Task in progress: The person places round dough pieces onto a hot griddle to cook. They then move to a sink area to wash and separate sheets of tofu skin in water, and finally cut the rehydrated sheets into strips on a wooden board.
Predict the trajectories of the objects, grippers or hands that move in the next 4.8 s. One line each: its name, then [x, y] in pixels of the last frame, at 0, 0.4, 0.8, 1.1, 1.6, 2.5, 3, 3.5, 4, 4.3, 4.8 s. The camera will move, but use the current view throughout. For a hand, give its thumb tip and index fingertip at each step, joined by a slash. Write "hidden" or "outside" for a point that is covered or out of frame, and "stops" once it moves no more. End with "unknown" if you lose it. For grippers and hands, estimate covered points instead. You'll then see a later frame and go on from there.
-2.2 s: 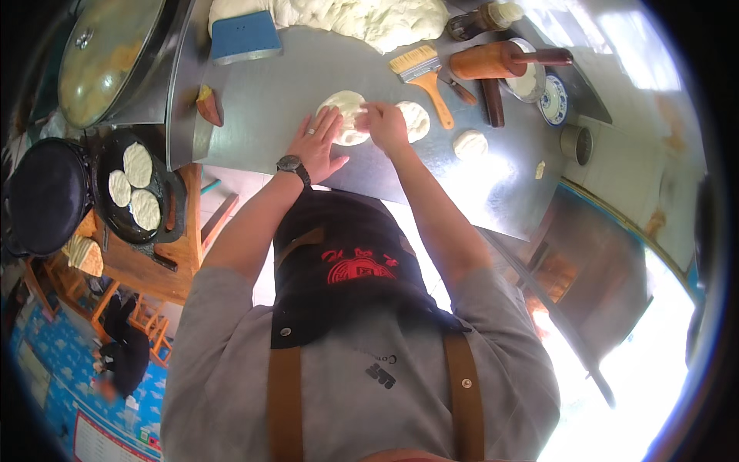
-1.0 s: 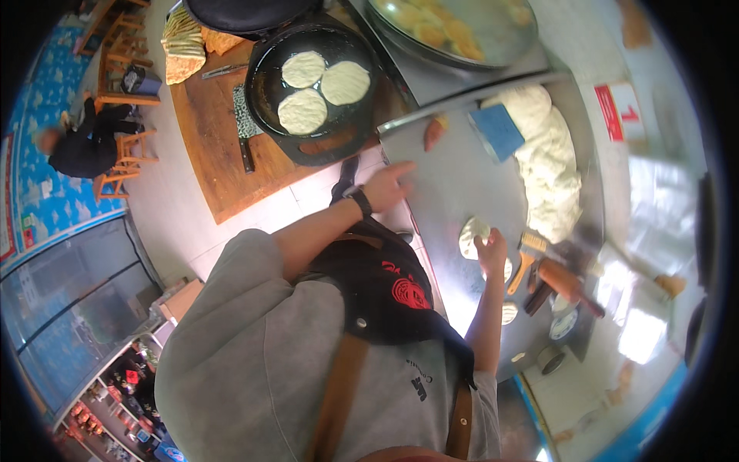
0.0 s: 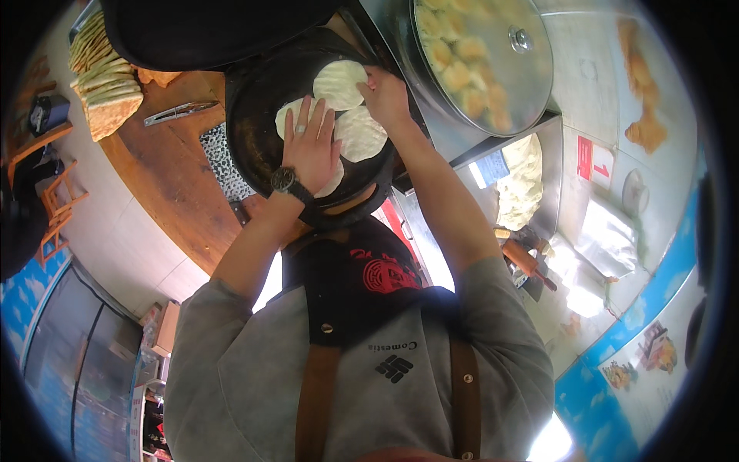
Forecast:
round flat dough piece: [476, 258] [476, 258] [476, 258] [476, 258] [475, 255] [473, 250] [471, 254] [462, 248] [473, 267] [390, 160] [280, 83]
left hand: [339, 144]/[333, 112] [328, 105]/[326, 84] [313, 132]/[315, 119] [319, 133]/[319, 118] [330, 122]/[330, 94] [450, 279]/[467, 263] [444, 277]/[460, 259] [452, 268]/[468, 253] [353, 166]/[333, 140] [358, 171]/[331, 138] [330, 162]/[305, 130]
right hand: [361, 86]/[363, 71] [366, 96]/[373, 83] [329, 98]/[336, 75] [344, 104]/[351, 77] [441, 229]/[442, 223] [474, 234]/[469, 230] [471, 256]/[466, 250] [464, 246]/[469, 246] [474, 259]/[479, 249] [407, 160]/[405, 139] [294, 76]/[299, 61]

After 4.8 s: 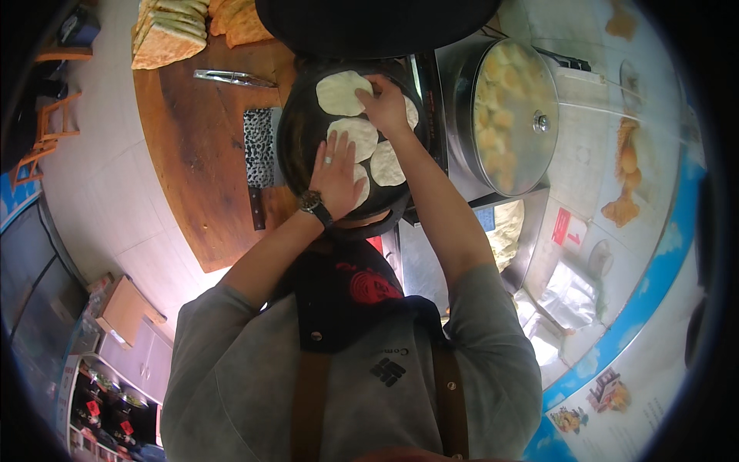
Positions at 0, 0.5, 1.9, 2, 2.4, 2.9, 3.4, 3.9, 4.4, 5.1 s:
round flat dough piece: hidden hidden [442, 316] [442, 314] [443, 319] [441, 318] [430, 309] [447, 321] [363, 203] [302, 147]
left hand: [364, 178]/[353, 142] [358, 136]/[348, 104] [423, 320]/[429, 314] [424, 319]/[430, 312] [420, 324]/[438, 318] [424, 323]/[438, 314] [424, 319]/[437, 307] [370, 227]/[358, 203] [367, 241]/[365, 213] [321, 194]/[313, 169]
right hand: [356, 91]/[363, 80] [368, 94]/[373, 83] [451, 306]/[448, 302] [451, 308]/[448, 303] [435, 321]/[433, 316] [449, 312]/[447, 308] [432, 307]/[433, 308] [449, 315]/[455, 311] [371, 209]/[370, 191] [300, 121]/[297, 108]

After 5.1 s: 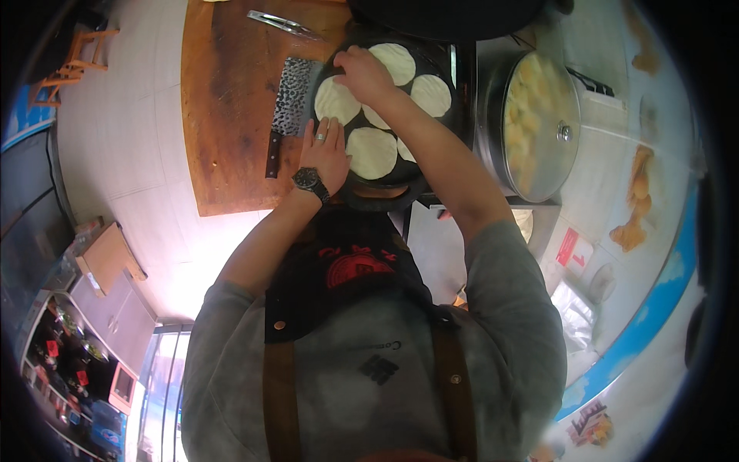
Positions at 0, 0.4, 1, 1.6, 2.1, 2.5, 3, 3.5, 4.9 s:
left hand: [345, 152]/[342, 125] [332, 118]/[340, 95] [324, 118]/[338, 95] [345, 114]/[360, 101] [373, 136]/[384, 120] [367, 178]/[384, 166] [348, 172]/[360, 166] [376, 164]/[386, 131] [322, 110]/[336, 83]
right hand: [341, 77]/[341, 65] [401, 150]/[404, 145] [346, 140]/[347, 121] [401, 137]/[401, 119] [412, 154]/[425, 134] [402, 147]/[410, 125] [413, 119]/[418, 99] [427, 121]/[426, 98] [362, 120]/[356, 112]

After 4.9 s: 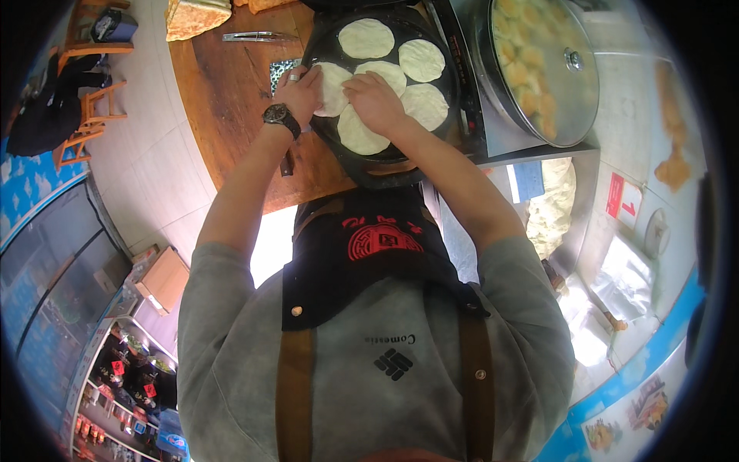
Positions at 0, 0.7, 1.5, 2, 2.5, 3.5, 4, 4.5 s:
black griddle lid: outside outside outside outside [375, 82] [414, 59] [414, 59] hidden
left hand: [316, 102]/[321, 74] [310, 119]/[315, 100] [303, 130]/[296, 105] [290, 220]/[285, 210] [280, 267]/[284, 255] [133, 228]/[139, 223] [137, 255]/[141, 257] [100, 78]/[101, 78]
right hand: [354, 101]/[347, 95] [387, 80]/[378, 65] outside unknown

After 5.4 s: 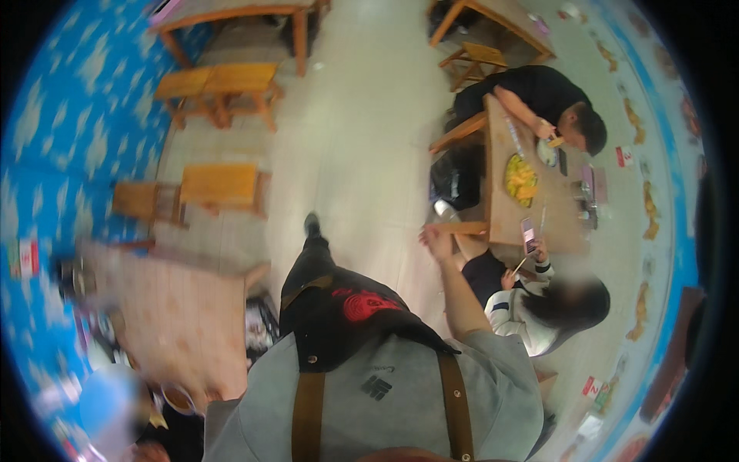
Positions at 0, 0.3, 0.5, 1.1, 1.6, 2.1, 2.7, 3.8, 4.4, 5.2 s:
left hand: [262, 352]/[263, 353] [264, 143]/[265, 143] [297, 62]/[299, 59] [313, 36]/[312, 40] outside outside outside outside outside outside
right hand: [421, 231]/[418, 236] [411, 261]/[412, 268] [421, 214]/[422, 220] [435, 19]/[434, 23] [429, 22]/[429, 23] outside outside outside outside outside

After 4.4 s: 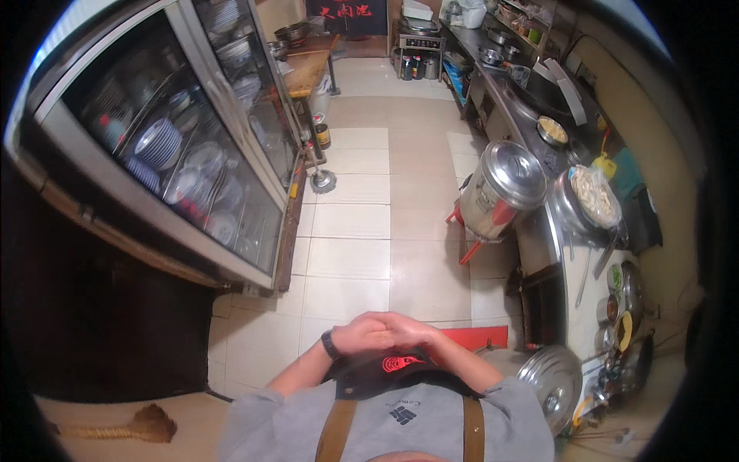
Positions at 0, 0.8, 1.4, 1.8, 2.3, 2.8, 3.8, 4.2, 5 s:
left hand: [397, 340]/[404, 337] [399, 99]/[403, 109] [462, 69]/[462, 73] [475, 81]/[473, 86] [516, 95]/[515, 98] [528, 103]/[526, 105] [556, 112]/[558, 124] [550, 114]/[551, 122] [549, 117]/[553, 121]
right hand: [379, 343]/[363, 327] [427, 108]/[425, 110] [513, 128]/[514, 136] [552, 132]/[566, 144] [547, 130]/[550, 138] [543, 131]/[551, 134] [555, 116]/[555, 122] [546, 111]/[553, 116] [557, 119]/[557, 123]

